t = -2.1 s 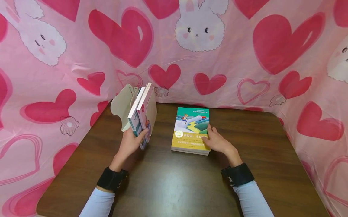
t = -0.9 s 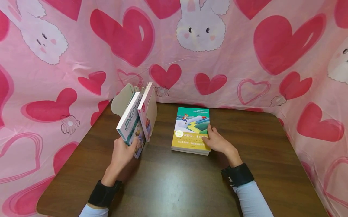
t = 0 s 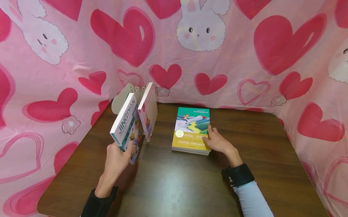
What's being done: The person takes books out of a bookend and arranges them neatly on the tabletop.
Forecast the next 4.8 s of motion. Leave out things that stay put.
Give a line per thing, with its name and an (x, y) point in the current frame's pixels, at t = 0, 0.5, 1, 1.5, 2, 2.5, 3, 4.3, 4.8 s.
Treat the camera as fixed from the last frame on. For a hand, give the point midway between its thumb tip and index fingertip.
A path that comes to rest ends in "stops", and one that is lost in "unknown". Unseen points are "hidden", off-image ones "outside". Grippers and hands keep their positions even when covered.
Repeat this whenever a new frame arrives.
white and teal JINGDIAN fairy tale book: (128, 128) (127, 131) (125, 135) (125, 138) (129, 139) (137, 136) (141, 132) (151, 129) (153, 130)
left hand: (128, 138) (127, 142) (126, 146) (125, 149) (130, 150) (137, 147) (139, 141) (147, 136) (149, 136)

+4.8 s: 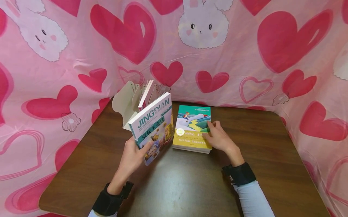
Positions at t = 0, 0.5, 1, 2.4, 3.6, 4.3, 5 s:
white and teal JINGDIAN fairy tale book: (153, 128) (158, 128) (165, 130) (173, 123) (180, 120) (185, 118) (191, 119)
left hand: (150, 135) (154, 135) (159, 137) (157, 125) (161, 120) (168, 118) (176, 115)
right hand: (206, 128) (187, 126) (180, 128) (187, 122) (198, 119) (201, 119) (203, 119)

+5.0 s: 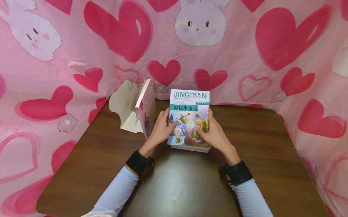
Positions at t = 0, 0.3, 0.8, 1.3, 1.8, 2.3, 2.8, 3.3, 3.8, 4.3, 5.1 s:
left hand: (174, 114) (176, 115) (178, 116) (179, 118) (179, 119) (178, 119) (179, 119) (178, 120) (177, 120) (172, 132) (145, 117)
right hand: (201, 119) (203, 119) (204, 121) (204, 124) stops

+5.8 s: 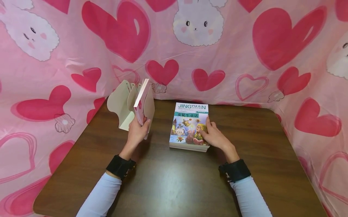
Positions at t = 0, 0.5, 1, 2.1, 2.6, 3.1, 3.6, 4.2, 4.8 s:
pink illustrated storybook: (143, 108) (142, 110) (141, 110) (138, 112) (136, 114) (134, 116) (132, 121) (132, 125) (132, 128)
left hand: (146, 117) (145, 119) (144, 119) (140, 121) (137, 123) (136, 125) (134, 131) (133, 135) (133, 139)

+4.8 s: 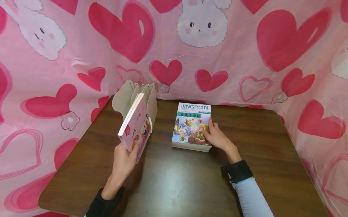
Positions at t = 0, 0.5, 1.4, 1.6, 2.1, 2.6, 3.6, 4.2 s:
pink illustrated storybook: (136, 127) (139, 127) (148, 123) (149, 122) (152, 121) (154, 120) (159, 119) (164, 121)
left hand: (136, 137) (139, 137) (147, 134) (148, 133) (151, 132) (153, 132) (157, 130) (161, 130)
right hand: (207, 124) (207, 124) (207, 125) (207, 124) (207, 124) (207, 124) (193, 122) (186, 119)

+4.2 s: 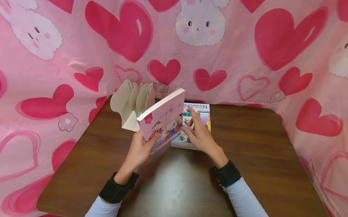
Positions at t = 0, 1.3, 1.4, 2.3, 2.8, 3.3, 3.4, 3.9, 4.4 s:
pink illustrated storybook: (163, 121) (171, 118) (172, 118) (174, 115) (178, 114) (179, 113) (179, 113) (182, 115) (184, 116)
left hand: (160, 130) (162, 122) (162, 120) (158, 117) (159, 115) (158, 112) (159, 112) (163, 113) (168, 114)
right hand: (185, 119) (188, 117) (188, 117) (191, 116) (194, 115) (195, 116) (195, 116) (197, 116) (199, 117)

